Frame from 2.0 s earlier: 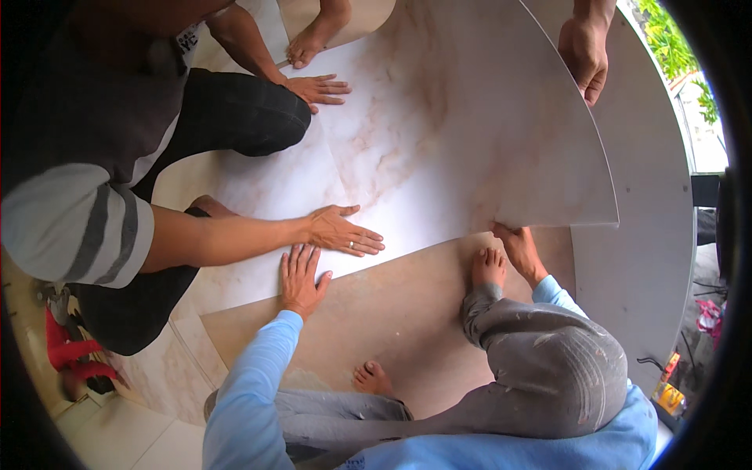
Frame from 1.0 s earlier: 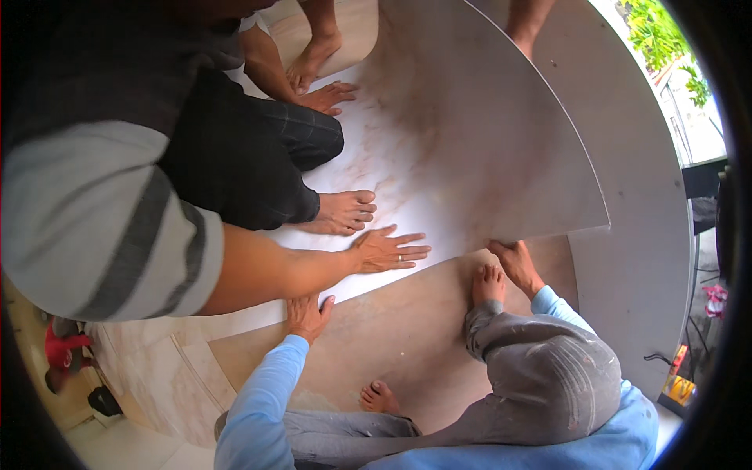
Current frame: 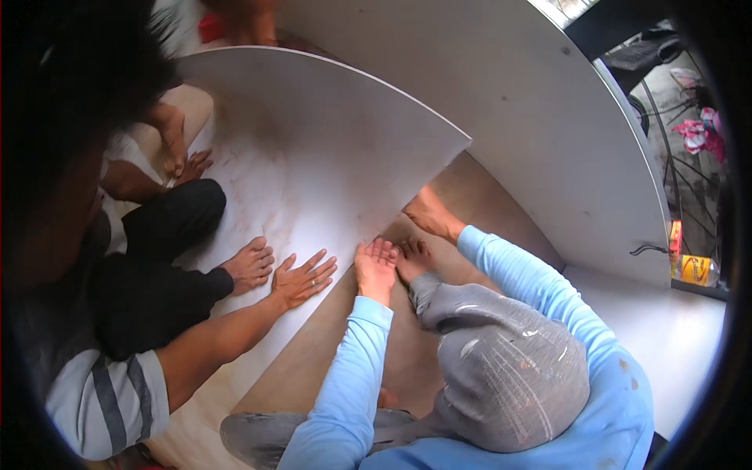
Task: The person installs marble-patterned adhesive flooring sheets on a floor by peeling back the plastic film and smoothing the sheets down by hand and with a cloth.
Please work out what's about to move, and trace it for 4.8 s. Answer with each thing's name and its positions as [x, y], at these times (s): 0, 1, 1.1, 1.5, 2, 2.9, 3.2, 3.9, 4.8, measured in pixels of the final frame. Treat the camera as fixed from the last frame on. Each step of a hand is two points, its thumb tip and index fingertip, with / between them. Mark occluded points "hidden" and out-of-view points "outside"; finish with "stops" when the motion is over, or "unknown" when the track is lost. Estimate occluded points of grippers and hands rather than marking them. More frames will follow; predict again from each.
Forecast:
marble-patterned flooring sheet: [288, 211] [294, 198] [294, 198] [302, 185] [296, 187] [286, 185] [280, 192] [287, 191] [289, 190]
clear plastic backing film: hidden [352, 26] [350, 21] [421, 8] [373, 7] outside outside stops
left hand: [362, 242]/[377, 239] [355, 243]/[367, 246] [355, 242]/[367, 246] [355, 244]/[368, 246] [352, 246]/[364, 248] [355, 248]/[366, 250] [355, 250]/[365, 252] [360, 247]/[369, 248] [379, 239]/[387, 240]
right hand: [394, 205]/[389, 196] [420, 75]/[417, 83] [427, 42]/[422, 54] [431, 92]/[436, 87] [417, 11]/[420, 38] outside [417, 69]/[439, 71] [445, 122]/[448, 115] [450, 130]/[452, 121]

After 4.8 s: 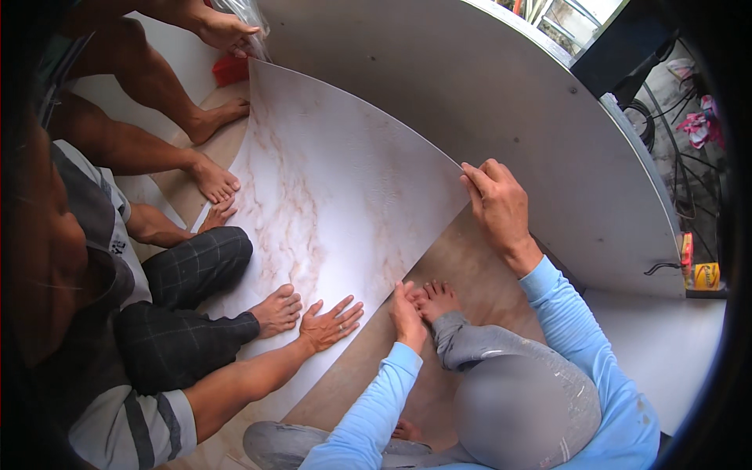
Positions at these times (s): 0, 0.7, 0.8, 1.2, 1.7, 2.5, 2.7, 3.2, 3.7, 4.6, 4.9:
left hand: [401, 283]/[408, 283] [428, 279]/[406, 260] [430, 280]/[407, 260] [431, 280]/[408, 260] [433, 283]/[408, 262] [432, 283]/[409, 263] [427, 282]/[403, 263] [422, 285]/[401, 265] [423, 288]/[402, 265] [419, 288]/[402, 266] [410, 288]/[398, 266]
right hand: [465, 180]/[466, 170] [457, 170]/[457, 166] [458, 171]/[458, 167] [459, 171]/[461, 169] [461, 175]/[462, 173] [461, 192]/[465, 173] [414, 242]/[409, 220] [392, 223]/[396, 196] [414, 198]/[422, 169] [414, 216]/[429, 190] [392, 253]/[387, 224]

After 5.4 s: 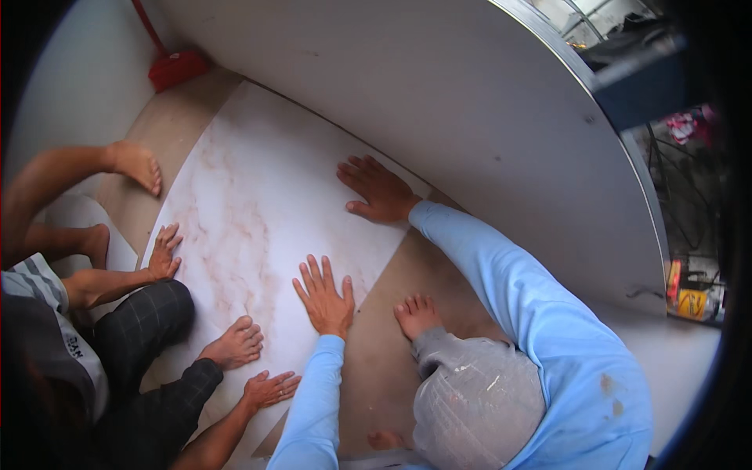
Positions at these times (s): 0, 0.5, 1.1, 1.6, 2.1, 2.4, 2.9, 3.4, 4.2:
left hand: [346, 280]/[322, 258] [359, 285]/[338, 265] unknown
right hand: [349, 205]/[340, 172] [277, 146]/[271, 115] [243, 118]/[243, 90] [283, 225]/[267, 200] [337, 217]/[327, 187] [345, 207]/[339, 177] [343, 210]/[336, 178] [242, 303]/[222, 293] [234, 322]/[215, 307]

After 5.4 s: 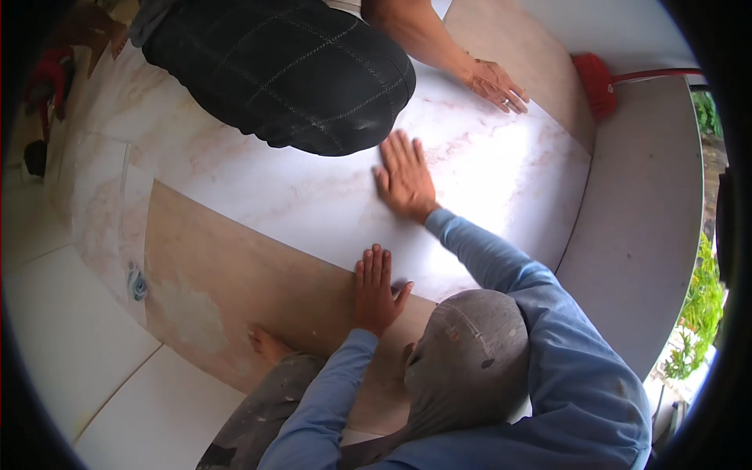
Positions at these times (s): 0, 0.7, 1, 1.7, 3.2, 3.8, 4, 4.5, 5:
left hand: [409, 283]/[384, 251] [367, 246]/[325, 211] [365, 244]/[326, 213] [364, 257]/[328, 213] [370, 249]/[329, 211] [371, 246]/[331, 211] [374, 246]/[335, 211] [362, 245]/[327, 213] [356, 243]/[323, 214]
right hand: [379, 168]/[387, 135] [386, 260]/[377, 235] [384, 263]/[378, 237] [383, 265]/[375, 238] [389, 262]/[383, 237] [391, 261]/[385, 237] [392, 261]/[387, 237] [386, 262]/[381, 237] [383, 263]/[377, 238]

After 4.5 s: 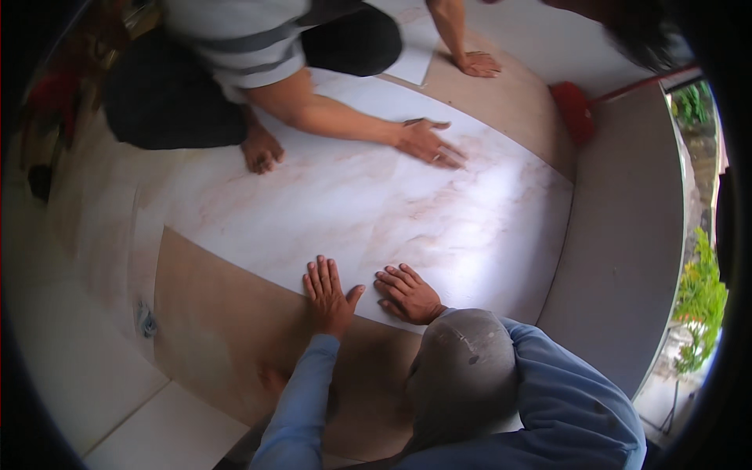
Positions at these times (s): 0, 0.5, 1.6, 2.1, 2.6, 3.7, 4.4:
right hand: [386, 302]/[379, 280] [382, 303]/[376, 281] [380, 303]/[374, 282] [404, 204]/[411, 180] [403, 134]/[417, 113] [399, 127]/[419, 98] [399, 128]/[419, 98]

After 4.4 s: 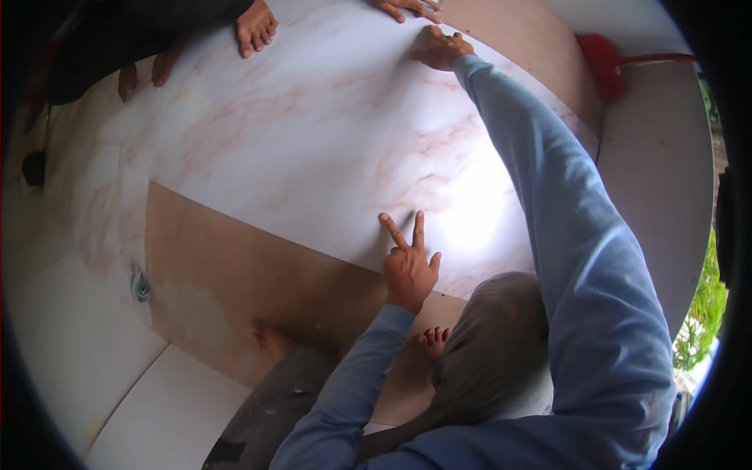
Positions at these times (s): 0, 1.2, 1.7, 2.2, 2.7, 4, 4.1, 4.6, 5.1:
left hand: [436, 255]/[415, 212] [426, 259]/[415, 215] [421, 260]/[409, 215] [423, 259]/[412, 216] [420, 260]/[408, 222] [189, 226]/[186, 224] [170, 240]/[169, 241] [155, 299]/[141, 293] [149, 272]/[144, 274]
right hand: [409, 54]/[432, 25] [450, 241]/[466, 211] [446, 241]/[463, 210] [447, 242]/[465, 210] [448, 240]/[465, 209] [448, 240]/[461, 207] [455, 238]/[468, 205] [468, 229]/[478, 202] [471, 227]/[478, 206]

